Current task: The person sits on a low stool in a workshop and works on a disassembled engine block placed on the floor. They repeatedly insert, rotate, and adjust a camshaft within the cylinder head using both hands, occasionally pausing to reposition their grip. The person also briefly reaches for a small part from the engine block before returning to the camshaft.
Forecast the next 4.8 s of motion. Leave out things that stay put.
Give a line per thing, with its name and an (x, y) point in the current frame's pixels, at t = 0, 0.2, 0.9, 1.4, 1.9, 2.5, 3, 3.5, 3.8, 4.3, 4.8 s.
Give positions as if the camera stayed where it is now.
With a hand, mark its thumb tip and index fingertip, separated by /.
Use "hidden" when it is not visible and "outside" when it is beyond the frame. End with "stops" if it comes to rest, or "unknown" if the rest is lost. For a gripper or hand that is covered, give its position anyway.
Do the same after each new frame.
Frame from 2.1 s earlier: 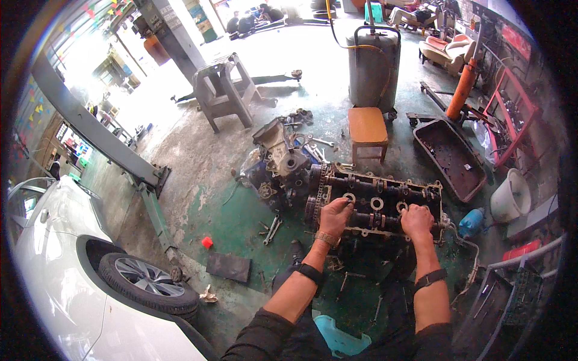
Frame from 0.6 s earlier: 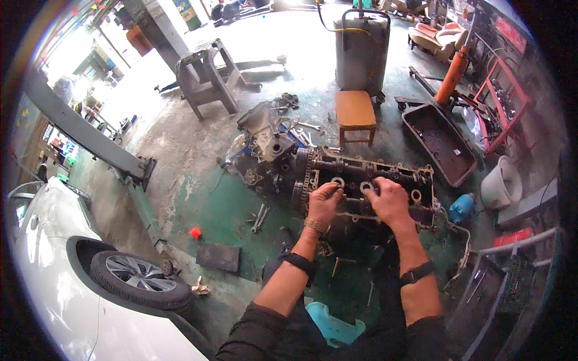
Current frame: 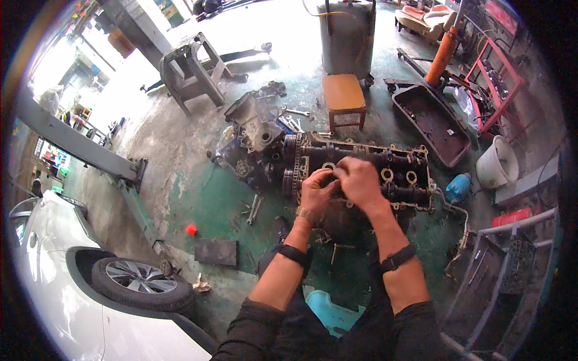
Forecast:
small dark bolt: (336, 173) (380, 164) (368, 173) (373, 177) (368, 177) stops
right hand: (337, 170)/(341, 166) (371, 163)/(374, 159) (369, 174)/(373, 168) (376, 178)/(378, 172) (366, 180)/(371, 175) stops

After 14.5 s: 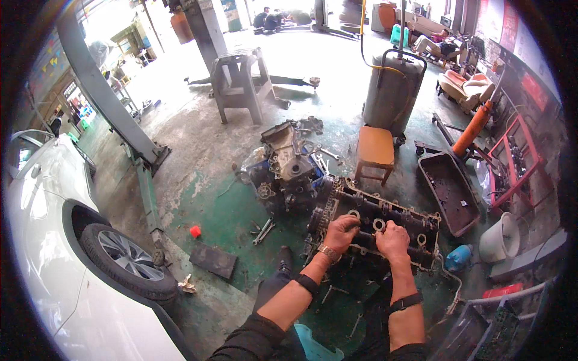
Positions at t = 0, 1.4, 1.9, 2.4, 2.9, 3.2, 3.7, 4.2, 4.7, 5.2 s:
left hand: (357, 228)/(358, 222) (345, 225)/(347, 220) (350, 226)/(352, 220) (357, 227)/(357, 220) (358, 227)/(359, 221) (358, 226)/(358, 219) (356, 225)/(356, 220) stops
right hand: (379, 232)/(388, 231) (370, 228)/(376, 230) (369, 227)/(377, 232) (374, 228)/(383, 230) (378, 226)/(388, 229) (378, 224)/(387, 228) (376, 223)/(384, 229) (377, 224)/(384, 229) (376, 243)/(382, 240) (373, 243)/(378, 241)

